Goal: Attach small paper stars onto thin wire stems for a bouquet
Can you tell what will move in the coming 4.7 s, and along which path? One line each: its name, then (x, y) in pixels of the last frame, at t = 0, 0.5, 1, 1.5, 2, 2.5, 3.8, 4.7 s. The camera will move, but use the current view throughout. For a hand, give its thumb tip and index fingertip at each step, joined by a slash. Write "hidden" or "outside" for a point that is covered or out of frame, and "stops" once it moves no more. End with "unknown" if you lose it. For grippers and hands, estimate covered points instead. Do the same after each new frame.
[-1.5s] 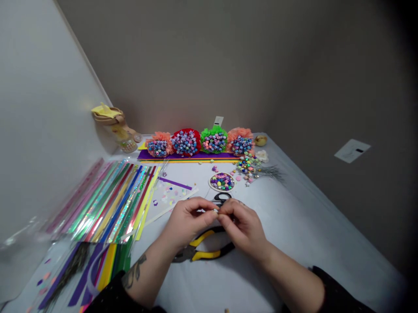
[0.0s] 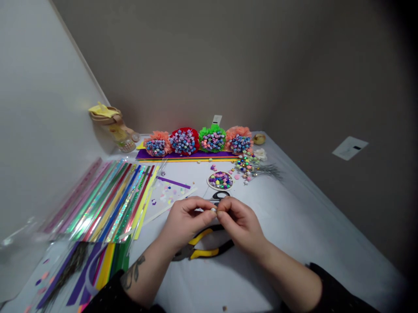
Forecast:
small shiny paper star: (213, 210) (208, 204) (211, 208) (213, 210) (213, 208) (213, 205) (218, 223) (206, 205)
thin wire stem: hidden (213, 207) (214, 210) (215, 213) (215, 216) (215, 212) hidden (210, 212)
left hand: (216, 213)/(215, 212) (212, 207)/(210, 205) (213, 211)/(212, 208) (215, 213)/(213, 209) (216, 211)/(213, 210) (214, 207)/(213, 204) (217, 223)/(223, 224) (208, 205)/(205, 203)
right hand: (220, 212)/(221, 220) (217, 212)/(216, 211) (216, 212)/(217, 217) (218, 213)/(221, 219) (218, 213)/(222, 219) (216, 209)/(220, 215) (224, 223)/(227, 231) (214, 218)/(215, 221)

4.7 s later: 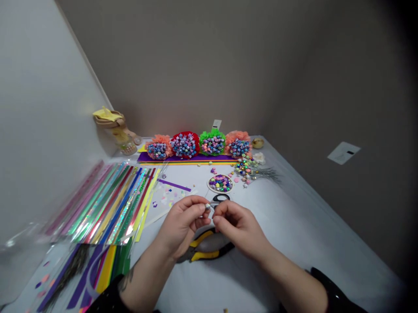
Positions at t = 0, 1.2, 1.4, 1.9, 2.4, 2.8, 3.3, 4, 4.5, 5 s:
small shiny paper star: (208, 207) (215, 211) (216, 213) (216, 212) (217, 215) (215, 212) (216, 209) (214, 206) (209, 202) (207, 204)
thin wire stem: (212, 214) hidden hidden hidden hidden hidden hidden hidden (215, 204) (215, 205)
left hand: (209, 207)/(207, 205) (216, 212)/(212, 209) (217, 213)/(213, 209) (210, 212)/(214, 215) (212, 216)/(217, 218) (213, 211)/(216, 214) (215, 214)/(222, 208) (212, 208)/(219, 202) (209, 202)/(209, 196) (208, 203)/(205, 200)
right hand: (215, 220)/(216, 222) (221, 209)/(219, 212) (222, 211)/(221, 214) (222, 212)/(219, 216) (223, 212)/(222, 219) (222, 210)/(216, 213) (221, 210)/(219, 205) (215, 205)/(218, 210) (223, 201)/(213, 201) (219, 205)/(223, 209)

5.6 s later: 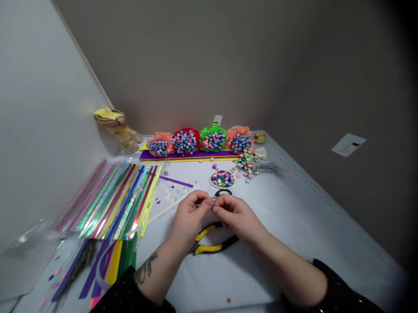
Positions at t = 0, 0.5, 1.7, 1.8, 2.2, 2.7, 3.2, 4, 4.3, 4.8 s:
thin wire stem: hidden hidden (244, 237) (244, 236) (240, 236) (243, 238) (242, 238) hidden hidden (218, 209)
left hand: (211, 199)/(211, 203) (214, 199)/(209, 203) (206, 205)/(204, 194) (206, 204)/(206, 193) (212, 198)/(210, 197) (215, 200)/(212, 199) (216, 201)/(212, 199) (215, 201)/(214, 200) stops
right hand: (213, 208)/(217, 212) (214, 212)/(219, 215) (223, 195)/(223, 193) (223, 195)/(223, 196) (219, 209)/(223, 212) (220, 212)/(225, 215) stops

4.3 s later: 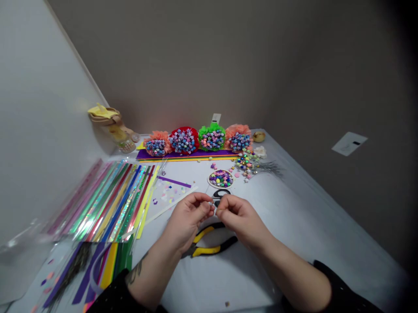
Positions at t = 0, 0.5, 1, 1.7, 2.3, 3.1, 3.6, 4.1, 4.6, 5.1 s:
thin wire stem: hidden (217, 211) (216, 215) (216, 215) (217, 218) (245, 255) (242, 256) hidden hidden hidden
left hand: (214, 203)/(210, 201) (211, 201)/(212, 201) (211, 200)/(212, 201) (211, 201)/(213, 201) (212, 202)/(215, 203) (217, 208)/(216, 201) (217, 210)/(217, 208) (216, 212)/(218, 213) (217, 213)/(218, 212) (215, 209)/(215, 208)
right hand: (219, 214)/(223, 217) (219, 215)/(222, 217) (219, 216)/(222, 218) (219, 216)/(223, 219) (221, 219)/(224, 223) (223, 217)/(226, 225) (223, 216)/(224, 225) (223, 218)/(225, 228) (222, 217)/(225, 226) (217, 213)/(220, 219)

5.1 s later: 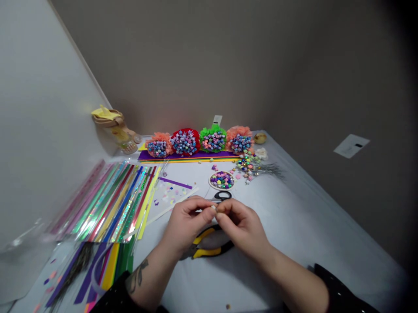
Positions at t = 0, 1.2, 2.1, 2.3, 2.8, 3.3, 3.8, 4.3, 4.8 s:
right hand: (218, 215)/(221, 220) (218, 209)/(222, 216) (219, 215)/(224, 217) (219, 215)/(224, 217) (226, 214)/(224, 221) (217, 211)/(217, 209) (223, 205)/(221, 206) (223, 209)/(220, 213) (222, 209)/(220, 212)

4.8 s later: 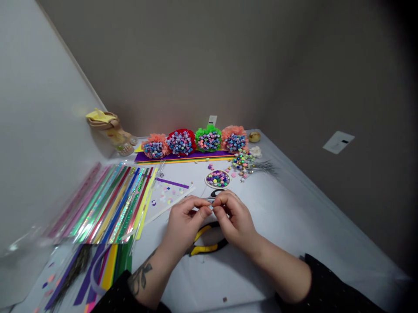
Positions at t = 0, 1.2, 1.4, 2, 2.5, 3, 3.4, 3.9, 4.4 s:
small shiny paper star: (211, 208) (213, 208) (213, 208) (208, 205) (205, 203) (206, 203) (206, 203) (205, 202) (203, 194)
thin wire stem: (204, 249) (222, 251) (217, 248) (211, 206) (209, 204) (210, 204) (209, 205) (209, 203) (196, 197)
left hand: (208, 207)/(211, 208) (207, 209)/(212, 208) (206, 209)/(212, 198) (205, 206)/(207, 197) (206, 204)/(208, 199) (204, 203)/(208, 199) (204, 203)/(208, 198) (207, 204)/(207, 199) (194, 197)/(195, 201)
right hand: (217, 207)/(215, 210) (219, 205)/(219, 211) (219, 206)/(218, 210) (216, 207)/(215, 211) (218, 208)/(215, 212) (218, 210)/(212, 215) (217, 212)/(210, 217) (218, 208)/(214, 212) (222, 201)/(221, 198)

